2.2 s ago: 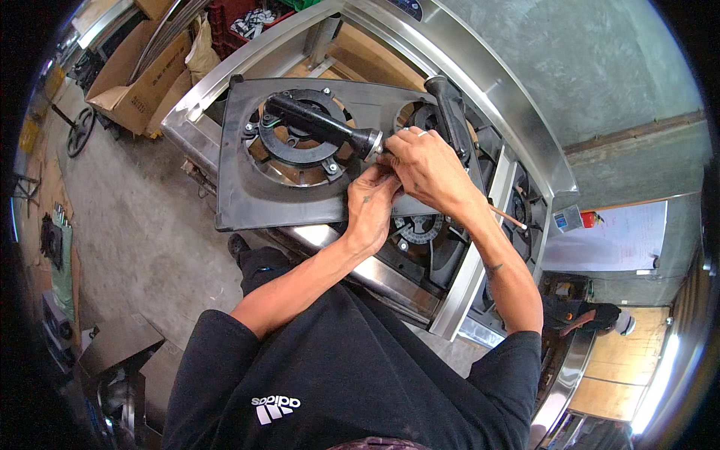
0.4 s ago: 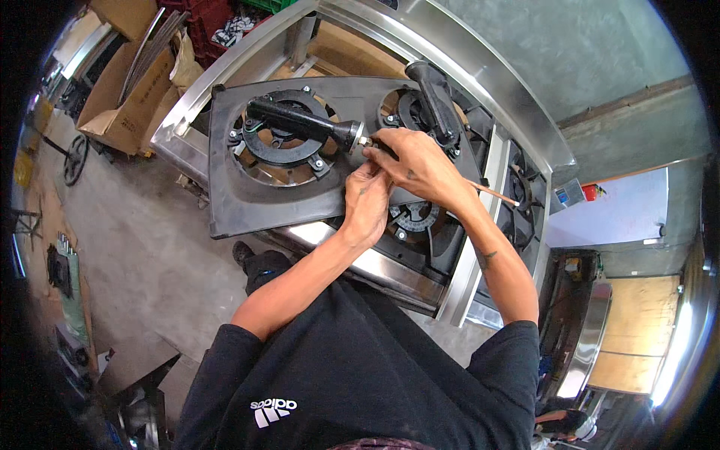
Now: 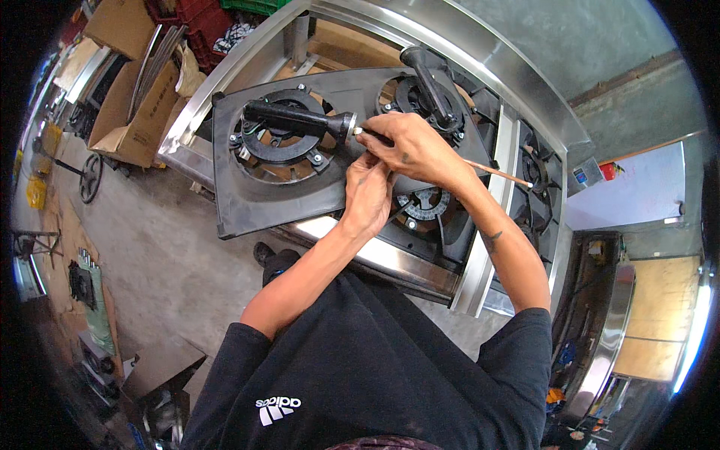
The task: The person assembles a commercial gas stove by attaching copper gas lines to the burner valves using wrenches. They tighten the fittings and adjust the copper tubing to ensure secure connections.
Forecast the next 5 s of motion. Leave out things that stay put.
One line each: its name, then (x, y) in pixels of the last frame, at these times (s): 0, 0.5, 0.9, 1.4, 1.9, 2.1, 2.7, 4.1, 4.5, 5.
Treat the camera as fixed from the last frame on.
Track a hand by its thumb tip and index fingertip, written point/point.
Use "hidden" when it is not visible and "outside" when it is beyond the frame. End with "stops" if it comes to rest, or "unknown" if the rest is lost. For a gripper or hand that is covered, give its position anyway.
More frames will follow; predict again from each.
copper gas tube with brass fitting: (466, 162) (453, 164) (452, 157) (453, 157) (476, 164) (488, 176) (501, 168) (461, 143) (460, 144) (469, 156)
left hand: (390, 153)/(394, 142) (357, 158)/(361, 148) (354, 142)/(359, 112) (351, 139)/(350, 112) (353, 140)/(351, 112) stops
right hand: (361, 140)/(375, 138) (365, 141)/(373, 131) (370, 147)/(369, 131) (376, 152)/(369, 133) (367, 143)/(378, 141) (365, 144)/(380, 144) (370, 145)/(379, 138) (377, 148)/(378, 132) (374, 144)/(377, 128) (370, 143)/(376, 132)

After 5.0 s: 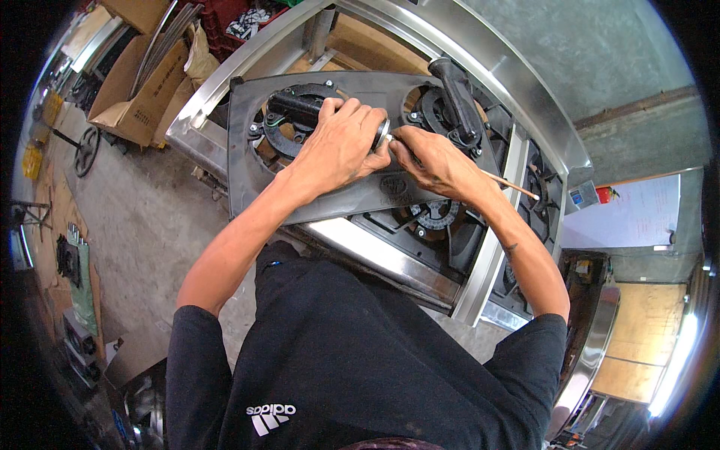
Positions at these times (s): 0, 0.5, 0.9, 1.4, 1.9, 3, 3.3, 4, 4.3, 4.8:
copper gas tube with brass fitting: (488, 174) (484, 166) (485, 170) (485, 173) (498, 181) (506, 195) (517, 204) (510, 208) (519, 208) (518, 210)

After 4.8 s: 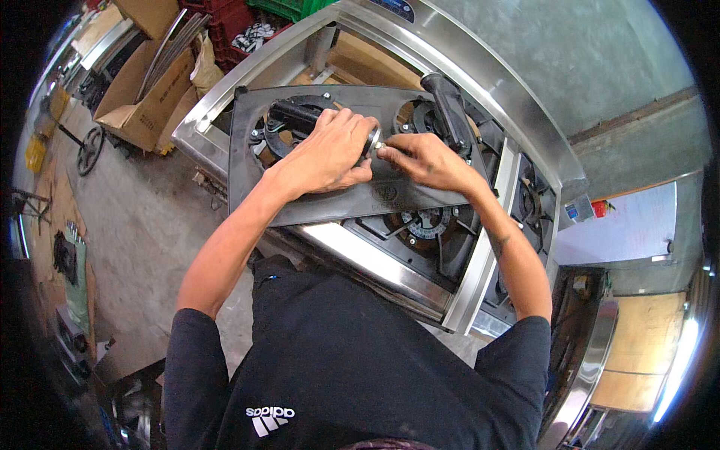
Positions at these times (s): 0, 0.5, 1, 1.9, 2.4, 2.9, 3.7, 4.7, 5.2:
copper gas tube with brass fitting: (506, 216) (505, 219) (494, 213) (477, 198) (470, 194) (489, 207) (506, 219) (456, 187) (459, 178)
left hand: (366, 163)/(371, 125) (364, 164)/(372, 126) (359, 161)/(371, 124) (363, 163)/(369, 123) (362, 163)/(370, 125) (363, 163)/(369, 126) (362, 162)/(368, 124) (348, 150)/(357, 112) (380, 198)/(397, 152)
right hand: (383, 156)/(392, 155) (380, 157)/(394, 154) (378, 159)/(390, 154) (378, 156)/(382, 141) (384, 160)/(392, 151) (381, 155)/(393, 151) (380, 155)/(389, 151) (375, 156)/(384, 150) (419, 310)/(416, 299)

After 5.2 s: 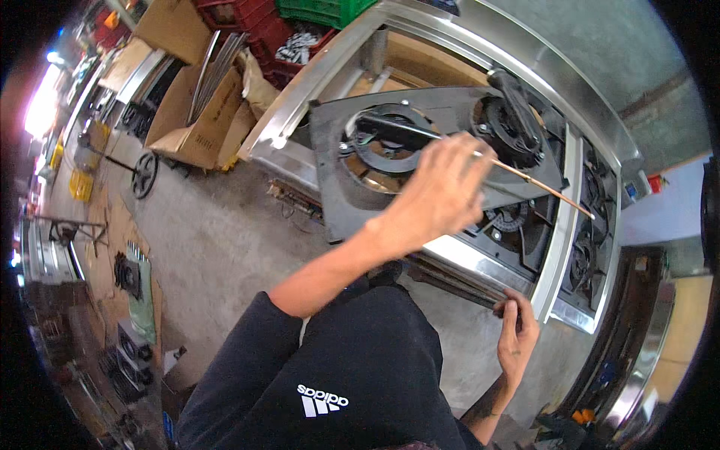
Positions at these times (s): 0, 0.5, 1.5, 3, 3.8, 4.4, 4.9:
small open-ended steel wrench: hidden hidden hidden hidden (486, 289) (482, 303) (441, 315)
left hand: (474, 197)/(487, 153) (514, 311)/(522, 308) (552, 360)/(545, 360) (385, 397)/(384, 389) (374, 381)/(376, 376) (333, 274)/(333, 273) (289, 223)/(293, 226)
right hand: (509, 299)/(506, 288) (505, 345)/(509, 332) (555, 316)/(553, 311) (479, 261)/(488, 249) (489, 278)/(487, 280) (489, 293)/(488, 292) (455, 327)/(455, 331)

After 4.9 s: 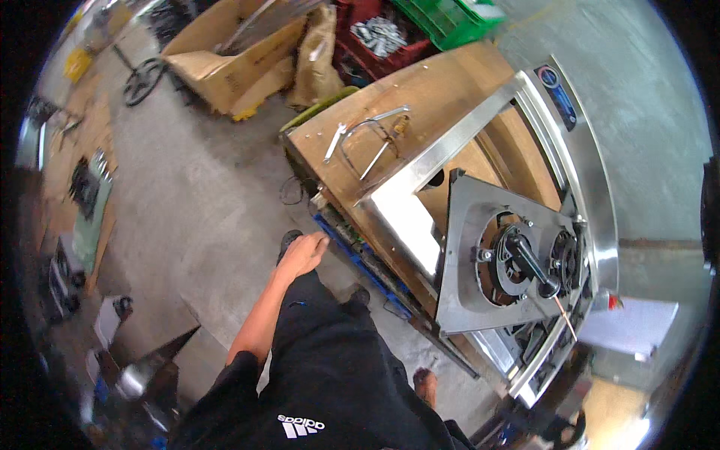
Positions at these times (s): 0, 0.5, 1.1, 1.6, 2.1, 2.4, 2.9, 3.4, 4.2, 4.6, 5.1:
small open-ended steel wrench: (416, 359) (374, 361) (333, 398) (481, 382) (511, 345) (528, 319) (544, 342) (534, 316) (567, 277) (550, 284) (529, 291)
long steel combination wrench: (388, 114) (388, 114) (381, 107) (397, 38) (540, 309) (547, 320) (557, 338) (566, 354) (549, 358) (547, 363) (548, 363)
left hand: (323, 244)/(322, 244) (336, 164)/(329, 169) (372, 112)/(369, 107) (379, 49)/(378, 54) (517, 323)/(517, 314) (530, 335)/(529, 322) (539, 359)/(535, 351) (527, 327)/(533, 312) (549, 298)/(557, 294) (554, 288)/(563, 283) (525, 300)/(516, 299)
right hand: (419, 369)/(417, 372) (373, 365)/(369, 369) (332, 398)/(325, 398) (471, 386)/(467, 382) (515, 321)/(519, 306) (523, 323)/(521, 312) (537, 344)/(555, 330) (565, 339)/(566, 333) (545, 339)/(550, 336) stops

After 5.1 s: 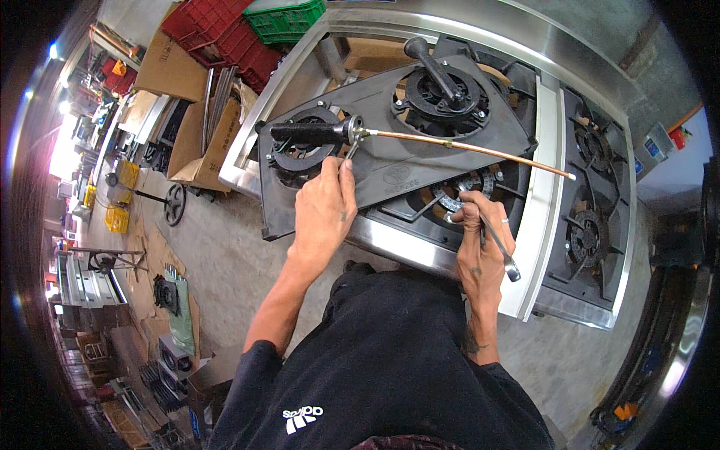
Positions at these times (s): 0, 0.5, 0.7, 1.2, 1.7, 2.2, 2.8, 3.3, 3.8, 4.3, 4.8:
small open-ended steel wrench: (350, 154) (336, 182) (334, 185) (353, 186) (348, 161) (356, 157) (361, 153) (364, 149) (367, 150) (365, 148) (373, 144)
long steel combination wrench: (495, 237) (484, 222) (481, 216) (475, 219) (477, 225) (476, 229) (465, 228) (459, 226) (463, 224) (462, 225) (453, 139)
left hand: (349, 166)/(340, 173) (330, 186)/(348, 175) (329, 184)/(345, 172) (336, 191)/(356, 170) (348, 175)/(342, 155) (362, 174)/(354, 163) (369, 166)/(361, 167) (372, 168)/(362, 169) (373, 163)/(367, 169) (372, 158)/(367, 165) (378, 158)/(376, 158)
right hand: (460, 206)/(463, 195) (456, 198)/(453, 187) (449, 195)/(450, 185) (444, 197)/(449, 184) (446, 202)/(452, 189) (443, 208)/(450, 195) (435, 209)/(439, 196) (430, 209)/(432, 195) (435, 206)/(437, 194) (432, 207)/(433, 194) (445, 124)/(437, 134)

